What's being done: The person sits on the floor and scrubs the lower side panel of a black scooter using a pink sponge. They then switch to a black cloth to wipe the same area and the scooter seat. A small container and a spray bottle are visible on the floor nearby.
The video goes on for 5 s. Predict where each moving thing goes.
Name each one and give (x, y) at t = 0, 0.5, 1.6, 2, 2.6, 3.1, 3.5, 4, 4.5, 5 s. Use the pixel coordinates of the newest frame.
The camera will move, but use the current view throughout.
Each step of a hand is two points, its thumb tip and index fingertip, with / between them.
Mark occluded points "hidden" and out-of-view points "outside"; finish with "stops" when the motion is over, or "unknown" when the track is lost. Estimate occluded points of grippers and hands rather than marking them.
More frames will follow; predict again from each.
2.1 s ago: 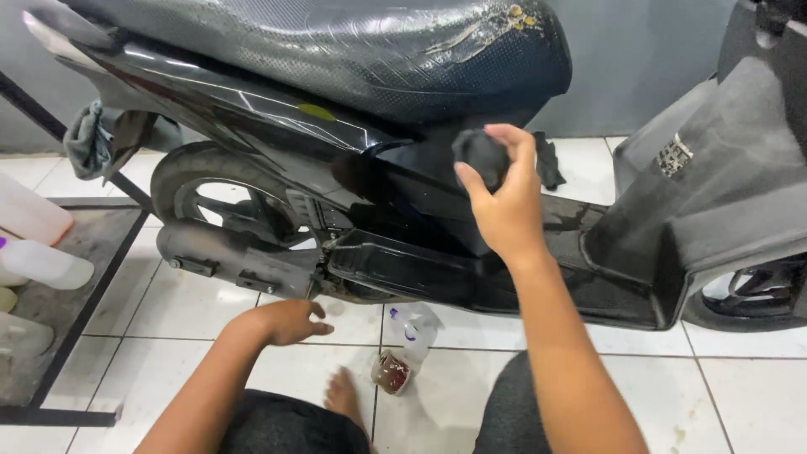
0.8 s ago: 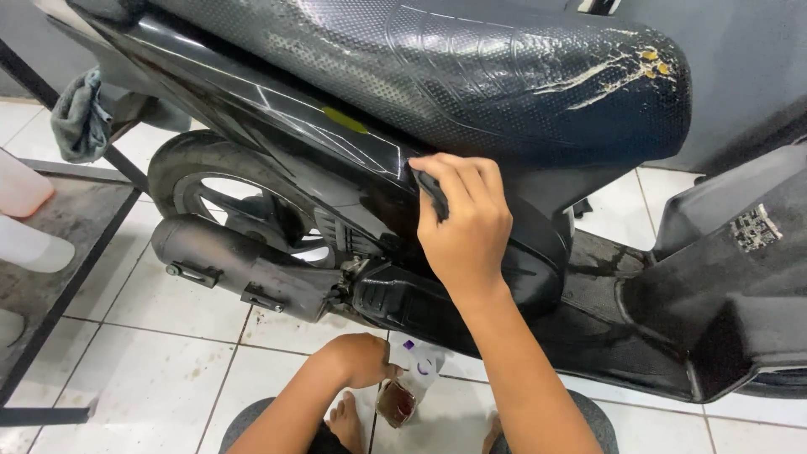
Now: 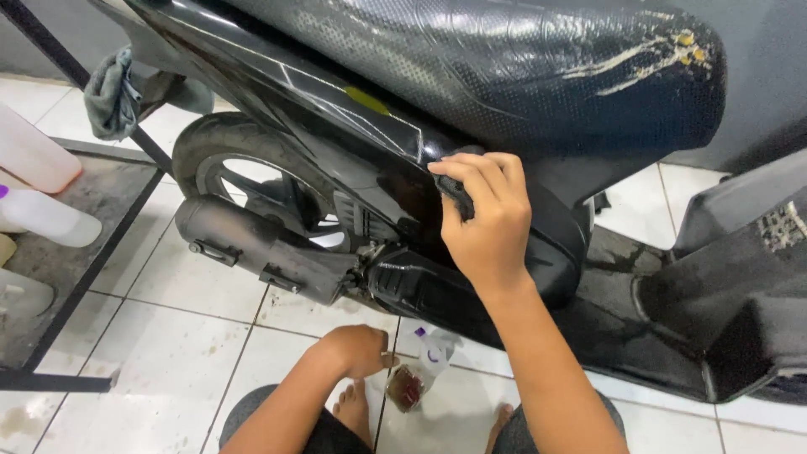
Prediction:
black wiping cloth: (455, 189) (457, 184) (466, 176) (431, 172) (420, 186) (396, 179) (424, 191) (430, 233) (427, 219) (417, 220)
right hand: (454, 179)/(434, 169) (453, 178)/(436, 163) (476, 174)/(455, 151) (448, 185)/(404, 185) (417, 191)/(388, 204) (384, 189)/(371, 199) (412, 205)/(385, 199) (421, 246)/(404, 241) (416, 235)/(398, 230) (401, 237)/(394, 235)

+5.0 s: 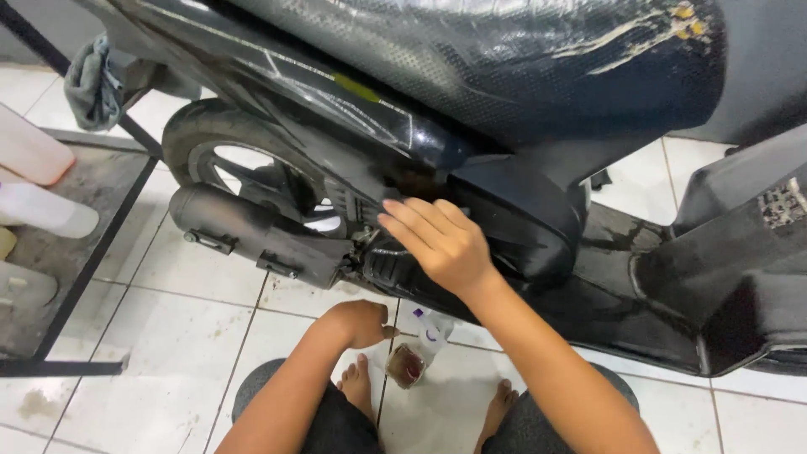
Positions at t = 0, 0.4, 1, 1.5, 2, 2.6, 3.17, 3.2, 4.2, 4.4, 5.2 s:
black wiping cloth: (406, 202) (382, 173) (405, 177) (419, 212) (403, 216) (393, 206) (377, 209) (381, 212) (434, 230) (410, 205) (459, 166)
right hand: (390, 219)/(382, 218) (374, 197)/(361, 193) (396, 197)/(386, 199) (417, 227)/(406, 228) (394, 228)/(387, 230) (388, 223)/(381, 225) (376, 223)/(371, 225) (378, 226)/(373, 228) (432, 243)/(425, 245) (402, 221)/(395, 226) (466, 170)/(450, 158)

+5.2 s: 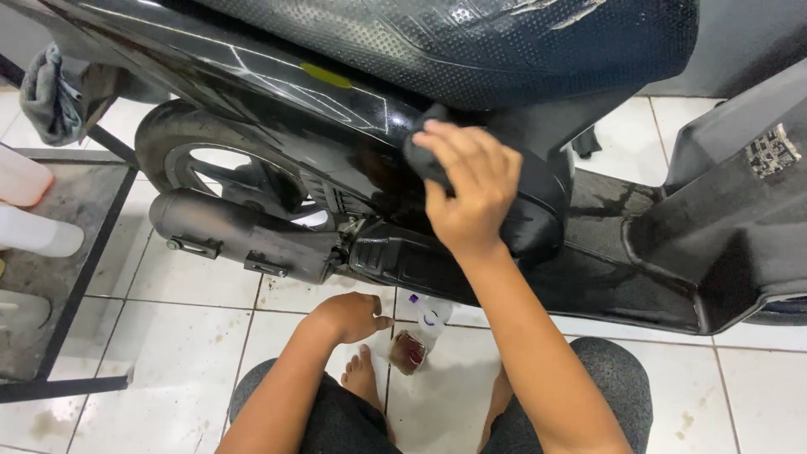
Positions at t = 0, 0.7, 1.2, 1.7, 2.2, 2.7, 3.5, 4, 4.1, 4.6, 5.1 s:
black wiping cloth: (427, 145) (585, 129) (559, 136) (491, 142) (492, 135) (526, 135) (563, 130) (538, 134) (535, 133) (547, 138) (488, 139)
right hand: (436, 148)/(417, 137) (572, 115)/(605, 95) (542, 122)/(565, 109) (482, 149)/(491, 119) (494, 133)/(496, 120) (548, 138)/(527, 128) (565, 134)/(572, 108) (558, 140)/(537, 122) (552, 138)/(536, 120) (567, 152)/(549, 130) (512, 133)/(485, 130)

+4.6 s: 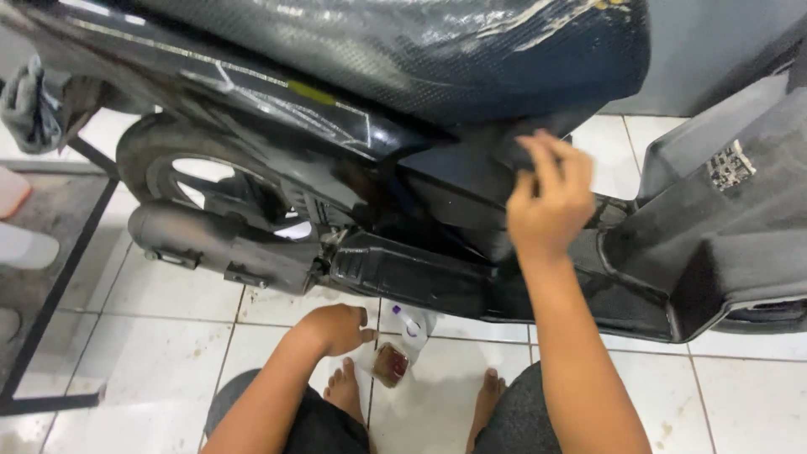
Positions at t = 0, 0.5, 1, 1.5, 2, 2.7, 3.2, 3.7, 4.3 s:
black wiping cloth: (520, 150) (463, 150) (466, 146) (514, 154) (509, 158) (449, 154) (408, 156) (473, 164) (521, 184)
right hand: (538, 163)/(520, 142) (486, 145)/(460, 141) (486, 147)/(462, 135) (522, 160)/(512, 144) (519, 159)/(504, 153) (465, 162)/(442, 152) (422, 170)/(401, 155) (471, 162)/(478, 148) (515, 173)/(531, 180)

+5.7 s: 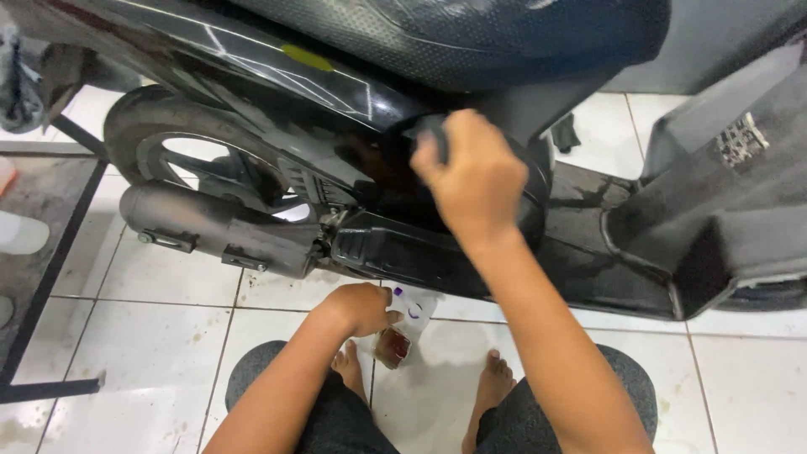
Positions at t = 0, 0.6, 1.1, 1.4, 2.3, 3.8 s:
black wiping cloth: (429, 136) (417, 186) (457, 219) (482, 235) (426, 170) (445, 185)
left hand: (397, 314)/(383, 305) (392, 321)/(378, 314) (391, 321)/(378, 315) (386, 318)/(374, 309) stops
right hand: (422, 137)/(448, 136) (402, 186)/(430, 187) (449, 209)/(468, 215) (475, 222)/(489, 233) (435, 179)/(424, 166) (435, 178)/(439, 172)

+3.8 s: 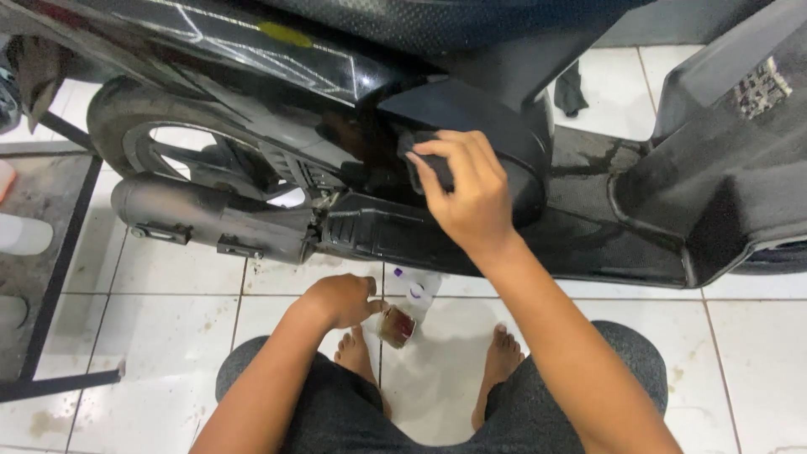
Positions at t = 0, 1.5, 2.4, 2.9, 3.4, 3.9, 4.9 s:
black wiping cloth: (426, 161) (412, 148) (438, 160) (501, 181) (447, 162) (545, 194) (544, 208)
right hand: (415, 154)/(419, 148) (428, 159)/(395, 138) (450, 166)/(416, 151) (491, 178)/(491, 174) (450, 164)/(434, 161) (528, 181)/(541, 182) (542, 189)/(547, 187)

